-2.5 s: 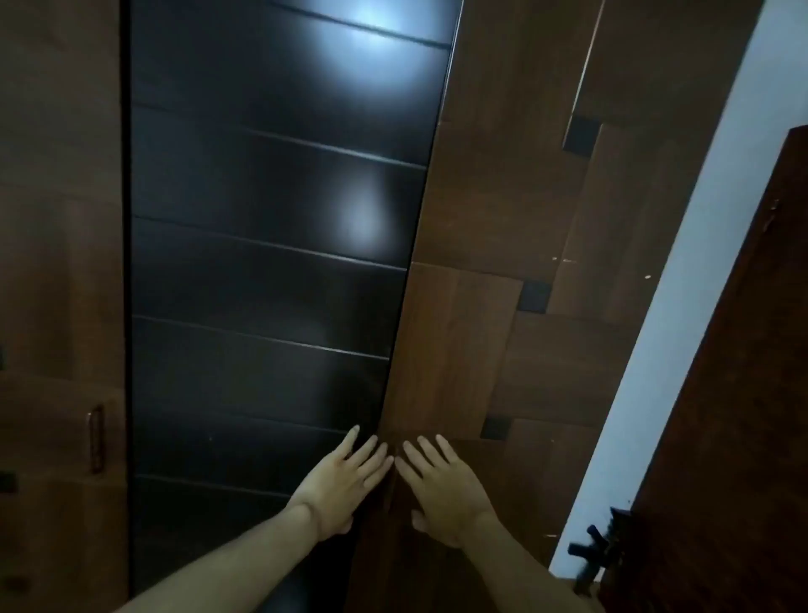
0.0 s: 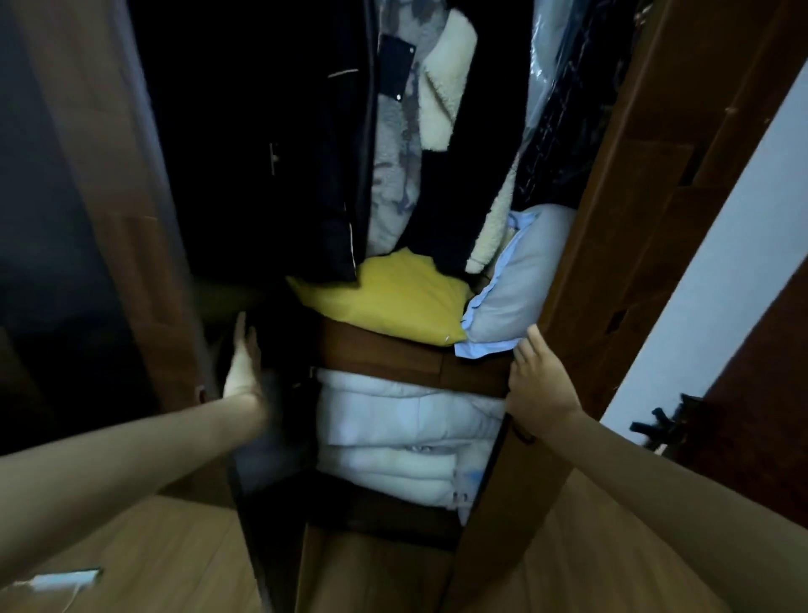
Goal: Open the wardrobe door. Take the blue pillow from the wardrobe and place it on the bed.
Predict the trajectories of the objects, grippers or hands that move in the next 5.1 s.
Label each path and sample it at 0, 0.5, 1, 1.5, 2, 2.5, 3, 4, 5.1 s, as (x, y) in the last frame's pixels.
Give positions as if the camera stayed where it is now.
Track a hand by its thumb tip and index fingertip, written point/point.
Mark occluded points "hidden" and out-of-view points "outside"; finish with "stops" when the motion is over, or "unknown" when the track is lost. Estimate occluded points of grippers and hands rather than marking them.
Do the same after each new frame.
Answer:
brown wooden wardrobe door: hidden hidden outside outside outside (805, 246) (805, 246) (805, 246) hidden
blue-edged pillow with woven beige face: (524, 278) (524, 278) (524, 278) (535, 299) (547, 313) (544, 321) (543, 330) (566, 414) outside

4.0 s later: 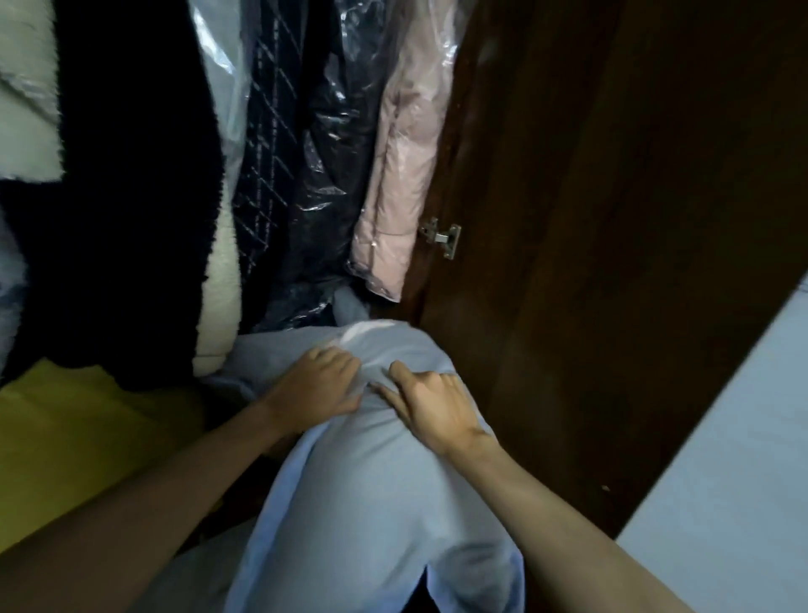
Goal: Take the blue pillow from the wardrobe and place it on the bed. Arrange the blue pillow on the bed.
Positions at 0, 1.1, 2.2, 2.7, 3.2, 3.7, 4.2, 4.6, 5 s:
blue-edged pillow with woven beige face: (372, 468) outside hidden hidden hidden hidden hidden hidden hidden

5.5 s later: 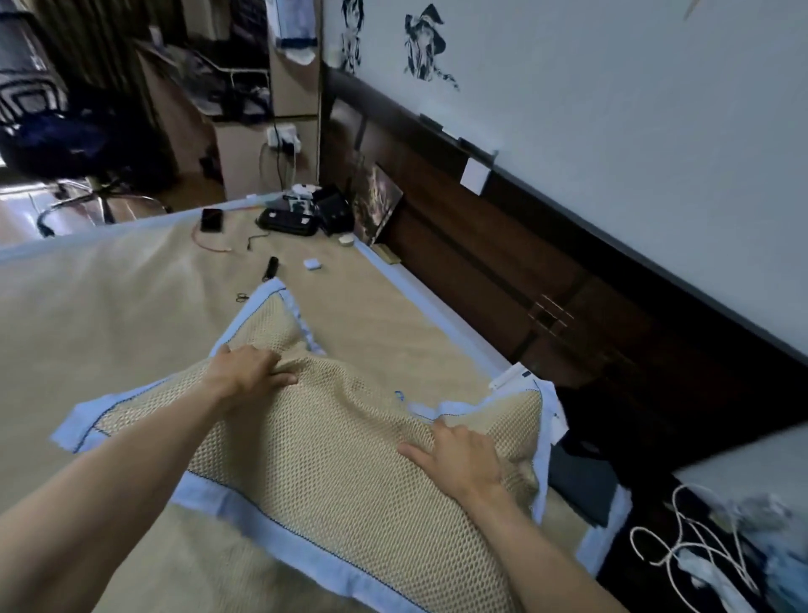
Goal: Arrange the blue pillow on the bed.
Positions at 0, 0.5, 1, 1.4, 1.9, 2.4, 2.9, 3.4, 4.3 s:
blue-edged pillow with woven beige face: (341, 461) (372, 349) (433, 274) (441, 261) (429, 284) (425, 290) (435, 280) (425, 296) (427, 286)
left hand: (299, 376)/(265, 378) (325, 296)/(298, 304) (392, 251)/(371, 256) (411, 234)/(399, 233) (397, 254)/(396, 251) (419, 285)/(425, 273) (428, 269)/(431, 258) (378, 266)/(369, 263) (430, 283)/(435, 272)
right hand: (399, 444)/(439, 423) (419, 335)/(446, 313) (457, 288)/(475, 300) (470, 278)/(486, 285) (449, 304)/(465, 305) (441, 302)/(456, 297) (459, 298)/(476, 293) (484, 326)/(509, 334) (448, 300)/(464, 298)

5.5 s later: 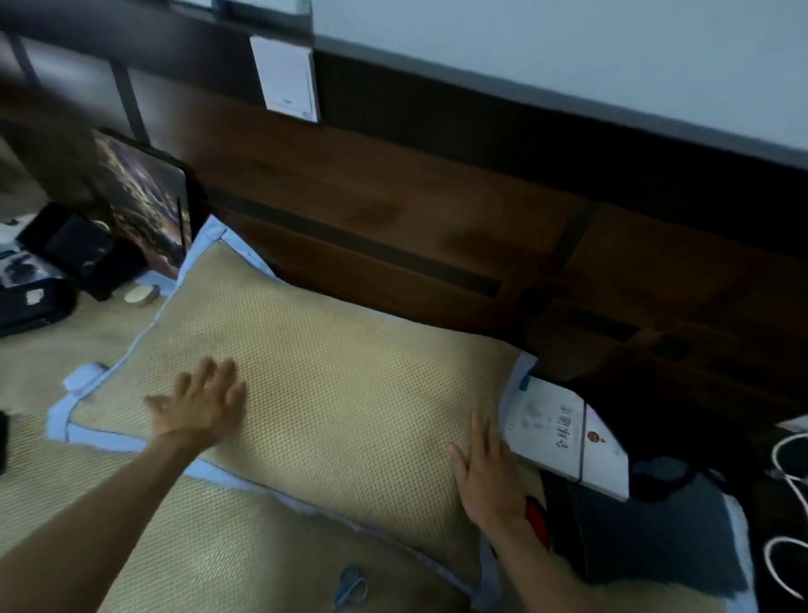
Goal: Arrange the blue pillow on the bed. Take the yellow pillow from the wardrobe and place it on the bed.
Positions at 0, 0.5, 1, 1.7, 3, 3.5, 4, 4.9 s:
blue-edged pillow with woven beige face: (322, 398) (326, 371) stops
left hand: (240, 381)/(225, 358) (675, 605)/(660, 523) unknown
right hand: (451, 444)/(480, 410) outside unknown

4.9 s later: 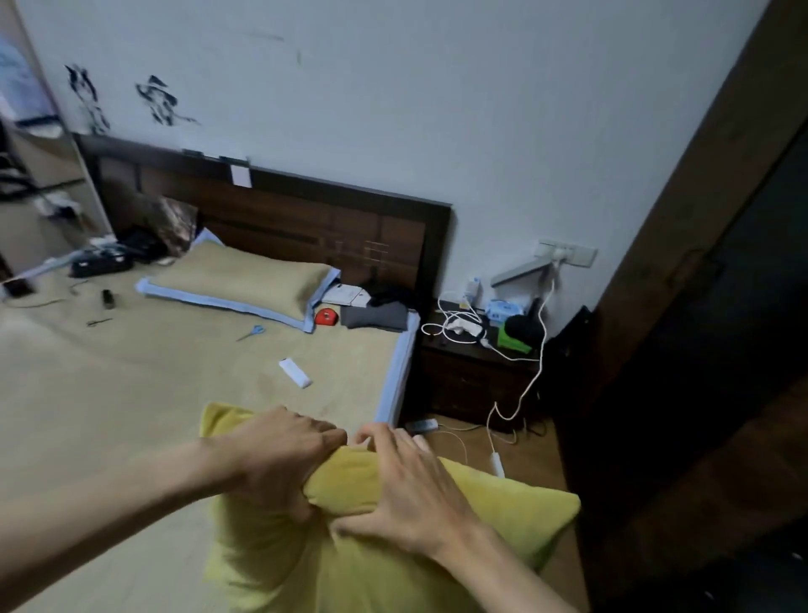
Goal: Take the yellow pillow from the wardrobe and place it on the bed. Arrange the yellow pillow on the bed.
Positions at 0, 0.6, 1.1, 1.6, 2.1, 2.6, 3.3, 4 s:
yellow pillow: (366, 537) (278, 378) (211, 298) (222, 229) (252, 204) (263, 213) (282, 206) (283, 206)
left hand: (304, 514)/(325, 459) (231, 376)/(233, 339) (165, 282)/(163, 253) (178, 203)/(178, 185) (220, 184)/(220, 169) (235, 188)/(239, 180) (254, 187)/(257, 171) (243, 190)/(249, 178)
right hand: (331, 525)/(357, 440) (322, 358)/(310, 334) (240, 270)/(229, 255) (234, 210)/(231, 196) (255, 189)/(257, 178) (270, 196)/(270, 189) (286, 187)/(289, 178) (298, 186)/(294, 183)

